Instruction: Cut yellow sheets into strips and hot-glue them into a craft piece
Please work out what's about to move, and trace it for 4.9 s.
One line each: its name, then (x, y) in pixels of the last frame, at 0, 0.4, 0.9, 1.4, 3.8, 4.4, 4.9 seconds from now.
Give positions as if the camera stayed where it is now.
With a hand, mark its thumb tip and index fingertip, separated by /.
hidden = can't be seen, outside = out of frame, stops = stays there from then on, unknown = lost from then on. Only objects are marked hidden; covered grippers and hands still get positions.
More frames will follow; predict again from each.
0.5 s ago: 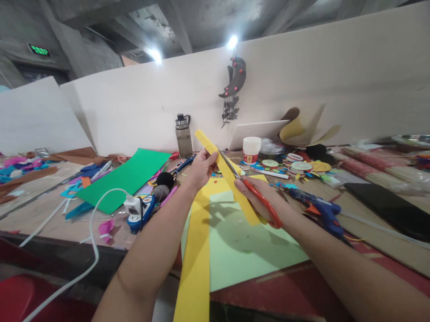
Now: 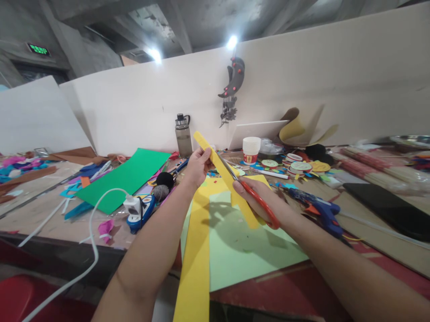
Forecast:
scissors with red and yellow handles: (249, 191) (249, 190) (249, 191) hidden (254, 184) stops
left hand: (214, 148)/(211, 152) (218, 150)/(216, 153) (216, 149)/(214, 153) (213, 149)/(209, 153) (224, 144)/(222, 147) stops

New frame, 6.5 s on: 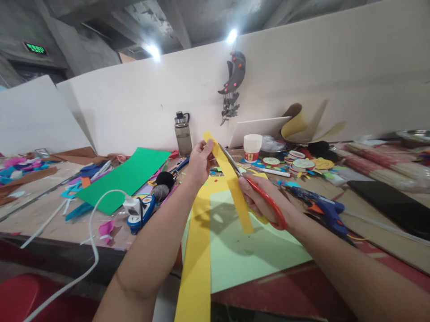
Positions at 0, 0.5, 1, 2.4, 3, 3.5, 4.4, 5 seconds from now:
scissors with red and yellow handles: (251, 185) (250, 185) (250, 186) (249, 185) (250, 185) (250, 185) (242, 185) (250, 178)
narrow yellow strip: (230, 178) (231, 181) (227, 183) (228, 188) (229, 188) (226, 189) (221, 184) (225, 175)
left hand: (215, 141)/(212, 146) (220, 144)/(218, 147) (220, 144)/(217, 147) (222, 145)/(220, 153) (224, 146)/(222, 154) (222, 147)/(221, 154) (199, 141)/(198, 148) (212, 146)/(209, 151)
right hand: (237, 179)/(244, 191) (236, 180)/(245, 193) (236, 181)/(244, 192) (235, 180)/(244, 191) (236, 180)/(244, 190) (235, 179)/(241, 189) (227, 194)/(233, 183) (236, 180)/(240, 179)

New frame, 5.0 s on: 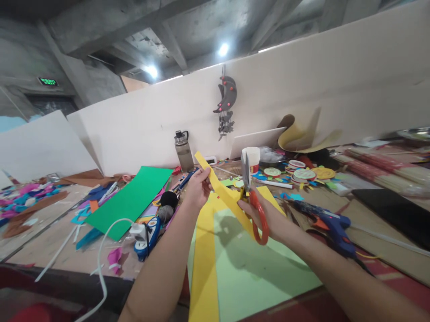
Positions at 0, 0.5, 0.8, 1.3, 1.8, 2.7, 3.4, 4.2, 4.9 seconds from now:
scissors with red and yellow handles: (251, 199) (249, 206) (247, 210) (246, 211) (246, 212) (248, 204) (248, 209) (244, 221) (240, 234)
narrow yellow strip: (227, 196) (233, 210) (232, 211) (232, 211) (232, 212) (231, 216) (234, 214) (210, 207) (210, 214)
left hand: (212, 168)/(210, 172) (220, 171)/(216, 175) (221, 172)/(217, 178) (222, 172)/(218, 177) (221, 172)/(219, 175) (221, 173)/(219, 174) (226, 176)/(221, 177) (200, 172)/(199, 172) (206, 182)/(206, 183)

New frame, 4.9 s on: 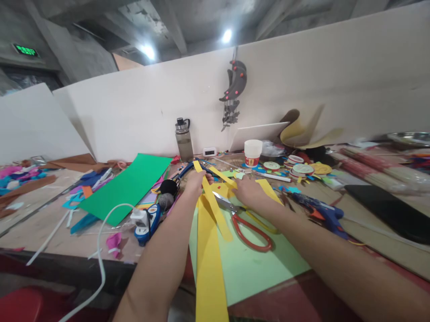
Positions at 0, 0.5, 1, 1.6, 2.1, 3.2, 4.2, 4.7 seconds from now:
narrow yellow strip: (213, 202) (220, 213) stops
narrow yellow strip: (227, 180) (244, 183) (230, 181) (226, 179) (225, 176) (226, 180) (240, 187) (240, 183)
left hand: (208, 171)/(208, 172) (216, 163)/(217, 167) (221, 163)/(218, 164) (217, 161)/(212, 162) (213, 156)/(211, 159) (211, 158)/(211, 162) (222, 166)/(223, 168) (215, 157)/(226, 154)
right hand: (235, 188)/(237, 183) (237, 176)/(231, 179) (229, 179)/(223, 189) (258, 225)/(252, 220) (247, 221)/(244, 213) (251, 191)/(234, 199) (253, 175)/(250, 184) (259, 171)/(254, 184)

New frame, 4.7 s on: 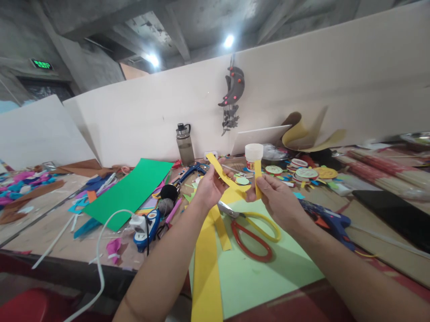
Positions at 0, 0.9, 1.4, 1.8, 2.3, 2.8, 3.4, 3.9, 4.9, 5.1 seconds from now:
narrow yellow strip: (239, 190) (253, 204) (251, 205) (248, 195) (228, 185) (225, 191) (231, 189) (233, 180) (227, 188) (241, 178)
left hand: (214, 163)/(224, 159) (236, 172)/(242, 172) (240, 173)/(244, 171) (246, 174)/(259, 174) (213, 164)/(226, 169) (209, 163)/(219, 169) (225, 167)/(229, 169) (238, 175)/(236, 171) (218, 166)/(220, 163) (222, 176)/(227, 165)
right hand: (256, 177)/(252, 191) (267, 170)/(263, 179) (255, 176)/(253, 187) (244, 180)/(248, 195) (235, 194)/(233, 191) (231, 197)/(239, 206) (239, 194)/(238, 192) (245, 185)/(246, 181) (240, 198)/(239, 198) (253, 191)/(243, 194)

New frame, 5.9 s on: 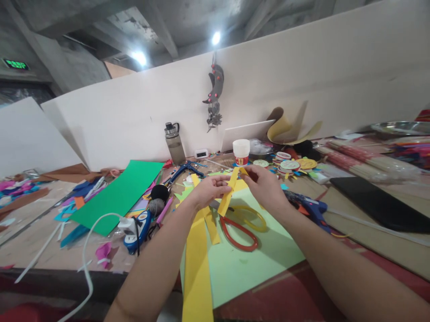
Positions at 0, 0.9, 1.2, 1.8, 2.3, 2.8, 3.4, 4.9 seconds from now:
narrow yellow strip: (232, 183) (232, 174) (232, 173) (232, 176) (232, 177) (231, 184) (220, 190) (219, 191)
left hand: (233, 188)/(234, 179) (231, 181)/(226, 168) (227, 176)/(224, 172) (212, 165)/(212, 161) (221, 172)/(219, 167) (220, 170)/(219, 173) (213, 170)/(212, 174) (207, 166)/(211, 169)
right hand: (242, 175)/(239, 172) (235, 180)/(236, 190) (233, 180)/(234, 189) (233, 185)/(229, 189) (232, 183)/(235, 189) (227, 186)/(232, 192) (221, 195)/(232, 205) (219, 199)/(232, 209)

